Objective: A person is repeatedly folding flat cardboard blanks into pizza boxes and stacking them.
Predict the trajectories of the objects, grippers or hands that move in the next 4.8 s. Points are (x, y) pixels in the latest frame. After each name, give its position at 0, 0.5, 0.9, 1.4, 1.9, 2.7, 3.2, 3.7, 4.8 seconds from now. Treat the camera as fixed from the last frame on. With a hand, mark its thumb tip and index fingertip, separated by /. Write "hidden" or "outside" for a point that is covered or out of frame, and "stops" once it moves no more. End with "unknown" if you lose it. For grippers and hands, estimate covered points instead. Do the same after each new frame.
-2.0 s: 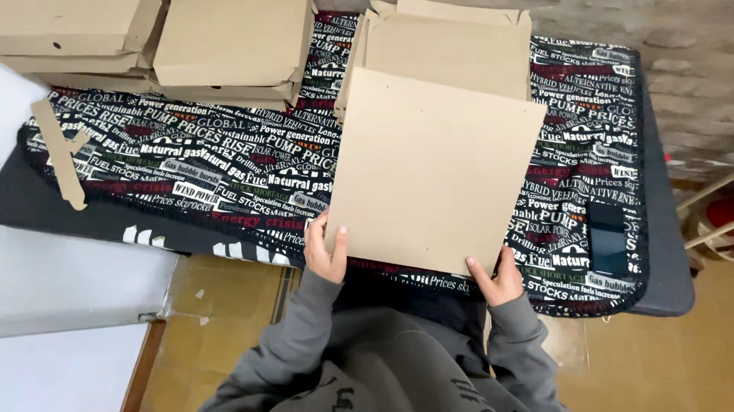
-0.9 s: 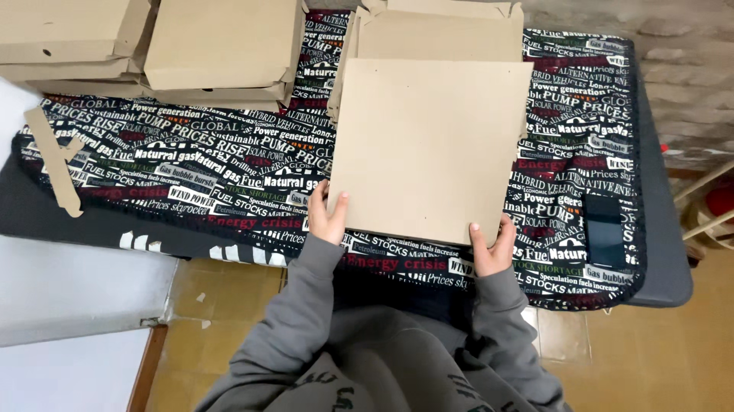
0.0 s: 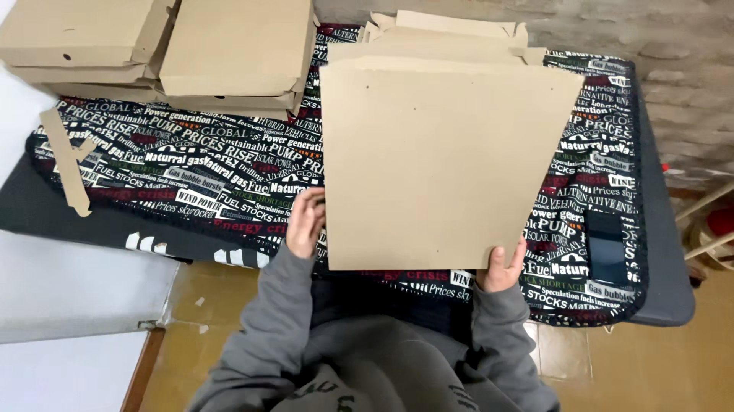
brown cardboard pizza box: (436, 162) (410, 181) (395, 192) (391, 201) (385, 206) (382, 211) (388, 213) (389, 199) (398, 229)
left hand: (304, 209)/(316, 190) (297, 114)/(305, 96) (262, 124)/(318, 109) (256, 140)/(302, 135) (254, 154)/(299, 140) (281, 162)/(281, 112) (293, 161)/(283, 118) (304, 142)/(282, 108) (307, 224)/(308, 198)
right hand: (500, 242)/(518, 228) (494, 247)/(503, 229) (494, 244)/(498, 224) (494, 236)/(490, 220) (482, 232)/(478, 220) (483, 231)/(472, 220) (484, 230)/(466, 231) (490, 233)/(469, 219) (509, 218)/(485, 201)

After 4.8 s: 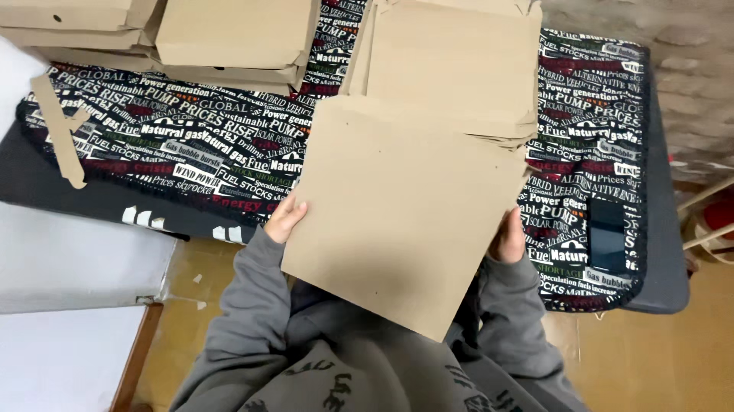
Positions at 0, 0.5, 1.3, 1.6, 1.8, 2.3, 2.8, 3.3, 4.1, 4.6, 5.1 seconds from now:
brown cardboard pizza box: (401, 212) (396, 211) (410, 209) (408, 204) (412, 197) (402, 207) (397, 212) (401, 228) (407, 245) (396, 227) (403, 223)
left hand: (309, 204)/(311, 178) (299, 195)/(305, 180) (317, 181)/(318, 156) (311, 185)/(315, 160) (315, 200)/(320, 178) (311, 129)/(325, 101) (323, 118)/(334, 108) (326, 129)/(331, 123) (321, 165)/(330, 158) (311, 153)/(324, 146) (338, 139)/(338, 132)
right hand: (515, 205)/(493, 186) (519, 170)/(526, 163) (544, 165)/(527, 121) (524, 174)/(520, 128) (527, 154)/(527, 124) (507, 152)/(502, 129) (488, 151)/(489, 132) (489, 151)/(487, 134) (476, 170)/(473, 156) (472, 159)/(472, 148) (481, 157)/(480, 148)

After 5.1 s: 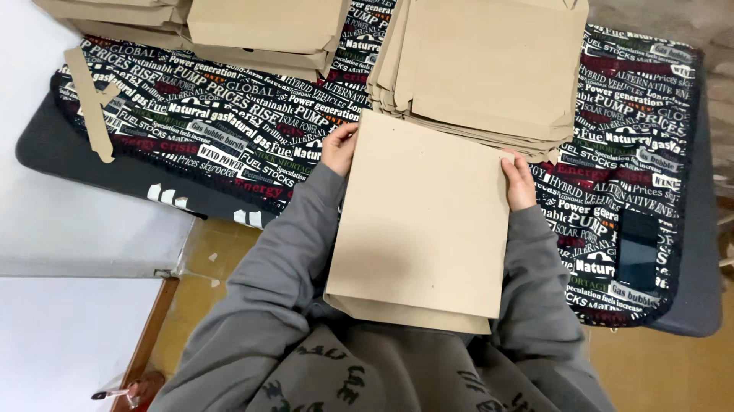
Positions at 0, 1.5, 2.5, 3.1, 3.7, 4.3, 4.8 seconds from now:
brown cardboard pizza box: (421, 220) (440, 194) (445, 187) (448, 185) (449, 183) (447, 192) (454, 193)
left hand: (362, 131)/(362, 124) (352, 244)/(339, 181) (349, 234)/(344, 223) (348, 230)/(346, 227) (363, 241)/(343, 213) (356, 237)/(341, 197) (368, 253)/(371, 210)
right hand: (507, 158)/(507, 148) (538, 169)/(561, 151) (409, 266)/(412, 265) (413, 261)/(416, 259) (423, 262)/(418, 224) (427, 272)/(416, 244) (470, 277)/(500, 249)

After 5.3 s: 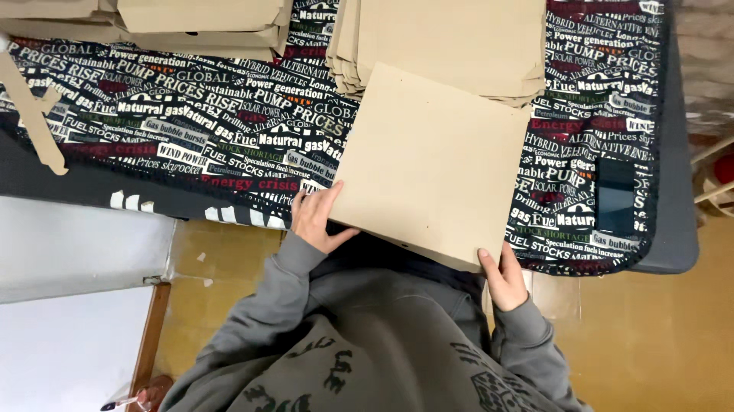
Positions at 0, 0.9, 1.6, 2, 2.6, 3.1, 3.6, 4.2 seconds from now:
brown cardboard pizza box: (434, 166) (454, 162) (461, 164) (455, 159) (457, 150) (325, 29) outside outside
left hand: (358, 233)/(340, 183) (381, 233)/(347, 175) (393, 236)/(373, 186) (387, 234)/(377, 188) (370, 210)/(340, 164) (254, 128)/(221, 102) (267, 14)/(210, 27) (365, 86)/(369, 72)
right hand: (483, 250)/(487, 235) (509, 250)/(523, 239) (554, 263)/(542, 240) (535, 256)/(535, 230) (515, 243)/(527, 231) (464, 169)/(478, 133) (438, 191)/(439, 170) (430, 193)/(431, 174)

